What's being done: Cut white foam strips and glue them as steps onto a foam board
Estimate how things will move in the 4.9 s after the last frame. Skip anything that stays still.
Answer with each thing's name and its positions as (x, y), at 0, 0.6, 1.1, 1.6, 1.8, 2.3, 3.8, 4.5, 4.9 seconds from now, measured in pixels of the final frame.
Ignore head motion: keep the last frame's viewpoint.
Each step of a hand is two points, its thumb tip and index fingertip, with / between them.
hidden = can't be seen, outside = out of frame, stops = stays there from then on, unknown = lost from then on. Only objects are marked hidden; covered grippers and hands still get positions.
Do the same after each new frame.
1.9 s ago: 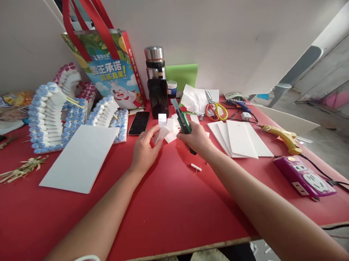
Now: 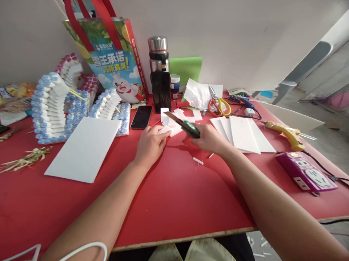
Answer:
green utility knife: (187, 127) (192, 131) (209, 115) (209, 119) (208, 118) (201, 123) (198, 125) stops
small white foam strip: (165, 130) (165, 130) (165, 126) (153, 119) (161, 124) (171, 130) (181, 137) stops
small white foam strip: (203, 128) (203, 128) (203, 128) (202, 126) (197, 126) (188, 135) (184, 135) stops
left hand: (164, 137)/(172, 133) (164, 136)/(172, 133) (163, 131)/(165, 118) (157, 128)/(150, 113) (164, 131)/(160, 118) (173, 138)/(170, 126) (176, 136)/(182, 127) (175, 134)/(182, 128) (168, 127)/(185, 126)
right hand: (194, 141)/(186, 137) (201, 144)/(192, 141) (207, 129)/(214, 128) (208, 134)/(214, 132) (204, 135)/(207, 127) (194, 135)/(202, 134) (191, 135)/(197, 137) stops

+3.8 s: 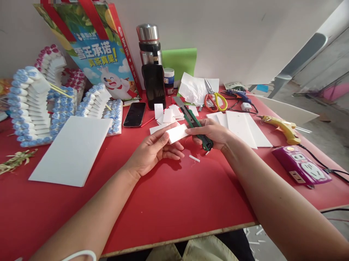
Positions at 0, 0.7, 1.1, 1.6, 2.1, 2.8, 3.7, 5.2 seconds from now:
green utility knife: (193, 122) (192, 123) (192, 123) (192, 123) (188, 128) (186, 129) (194, 128) (195, 140)
small white foam strip: (176, 135) (175, 134) (177, 134) (177, 137) (175, 143) (178, 144) (179, 143) (179, 141)
small white foam strip: (177, 133) (176, 132) (178, 133) (178, 135) (176, 141) (178, 143) (180, 142) (180, 140)
left hand: (170, 134)/(176, 124) (169, 132)/(177, 125) (161, 125)/(179, 123) (161, 126)/(176, 125) (176, 145)/(173, 142) (180, 146)/(178, 145) (176, 146)/(177, 146) (177, 145)/(178, 150)
right hand: (185, 132)/(193, 134) (185, 132)/(189, 134) (186, 132)/(191, 134) (187, 133)/(193, 134) (184, 141)/(188, 139) (183, 143)/(190, 143) (194, 148)/(202, 141) (201, 148)/(200, 151)

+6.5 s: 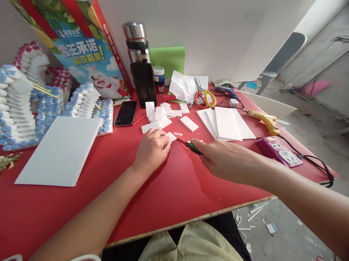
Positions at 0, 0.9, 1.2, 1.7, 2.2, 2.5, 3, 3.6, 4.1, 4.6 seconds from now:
green utility knife: (193, 147) (187, 113) (185, 118) (191, 111) (187, 119) (187, 118) (203, 102) (195, 115) stops
small white foam strip: (171, 137) (164, 131) (169, 133) (169, 127) (171, 129) (168, 131) (144, 121) (145, 119) (149, 119) (157, 126)
small white foam strip: (171, 136) (165, 130) (169, 132) (170, 126) (172, 129) (169, 130) hidden hidden hidden hidden
small white foam strip: (189, 123) (189, 123) (189, 123) (189, 123) (189, 123) (189, 123) (189, 123) (188, 122) (183, 130) (181, 128)
left hand: (170, 140)/(169, 146) (165, 137)/(167, 123) (172, 140)/(176, 123) (164, 135)/(161, 123) (168, 140)/(163, 127) (167, 139)/(168, 126) (144, 127)/(137, 113) (144, 127)/(136, 112) (151, 129)/(145, 115) (156, 134)/(153, 121)
right hand: (207, 156)/(197, 151) (177, 118)/(180, 126) (175, 131)/(183, 132) (180, 126)/(184, 123) (179, 129)/(189, 130) (177, 130)/(184, 129) (197, 118)/(202, 118) (193, 129)/(199, 125) (191, 129)/(195, 125) (188, 130)/(192, 126)

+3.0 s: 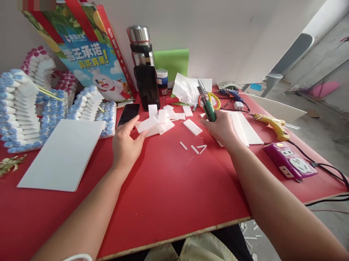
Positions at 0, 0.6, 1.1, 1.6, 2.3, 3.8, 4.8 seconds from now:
green utility knife: (208, 105) (199, 118) (197, 118) (196, 119) (189, 124) (181, 129) (185, 127)
small white foam strip: (147, 125) (148, 123) (153, 122) (160, 130) (177, 141) (171, 141) (169, 142)
small white foam strip: (193, 127) (192, 126) (187, 134) (185, 132) (178, 141) (172, 141) (170, 141)
left hand: (146, 131)/(140, 116) (147, 130)/(139, 116) (154, 133)/(148, 118) (159, 138)/(156, 125) (173, 147)/(177, 135) (167, 142)/(164, 135) (161, 137)/(163, 130)
right hand: (202, 122)/(206, 122) (197, 133)/(203, 129) (195, 133)/(199, 129) (192, 134)/(196, 130) (188, 137)/(187, 137) (182, 142)/(187, 144) (180, 132)/(185, 141)

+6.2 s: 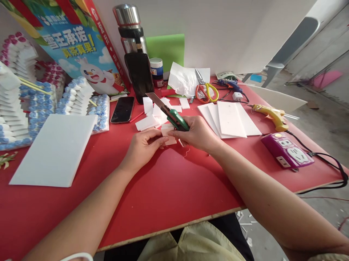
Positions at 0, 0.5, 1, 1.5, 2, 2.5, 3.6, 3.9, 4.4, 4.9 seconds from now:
green utility knife: (174, 117) (180, 116) (185, 119) (186, 118) (186, 120) (187, 118) (177, 111) (174, 111) (193, 106) (186, 116)
small white foam strip: (169, 138) (170, 138) (174, 137) (173, 133) (175, 131) (173, 131) (168, 135) stops
small white foam strip: (168, 133) (170, 137) (175, 135) (174, 132) (175, 129) (174, 130) (169, 135) stops
left hand: (169, 137)/(167, 143) (172, 141)/(171, 144) (167, 134)/(168, 130) (168, 134)/(169, 129) (173, 137)/(172, 126) (170, 135)/(170, 126) (174, 138)/(171, 130) (173, 138)/(169, 134) (172, 139)/(166, 128) (165, 139)/(168, 140)
right hand: (171, 134)/(175, 134) (171, 132)/(176, 126) (175, 126)/(183, 129) (175, 123)/(184, 127) (175, 123)/(181, 127) (174, 122)/(182, 126) (175, 125)/(182, 129) (173, 127)/(180, 130) (182, 111)/(189, 119) (178, 123)/(185, 126)

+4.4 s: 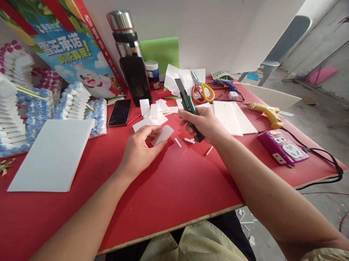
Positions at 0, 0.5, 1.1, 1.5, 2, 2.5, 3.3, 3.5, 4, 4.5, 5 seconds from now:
green utility knife: (188, 107) (182, 117) (183, 121) (177, 135) (176, 137) (176, 137) (178, 106) (173, 115) (178, 116) (182, 109) (177, 111)
small white foam strip: (163, 136) (165, 137) (165, 137) (164, 137) (164, 137) (164, 137) (158, 132) (153, 128) (154, 127) (152, 138) (162, 151)
small white foam strip: (164, 135) (165, 136) (165, 136) (165, 137) (165, 136) (165, 136) (159, 132) (153, 128) (155, 127) (169, 132) (165, 137)
left hand: (168, 141)/(162, 129) (162, 140)/(165, 142) (160, 140)/(163, 144) (164, 140)/(163, 144) (162, 141)/(162, 145) (163, 140)/(163, 144) (159, 135)/(158, 122) (156, 133)/(152, 118) (155, 133)/(153, 120) (154, 137)/(157, 129) (165, 141)/(163, 145)
right hand: (177, 112)/(185, 120) (174, 124)/(181, 127) (181, 135)/(180, 127) (181, 145)/(181, 143) (184, 148)/(179, 146) (188, 147)/(181, 145) (176, 122)/(182, 116) (160, 118)/(169, 123) (165, 127)/(168, 123) (170, 121)/(174, 122) (164, 124)/(170, 125)

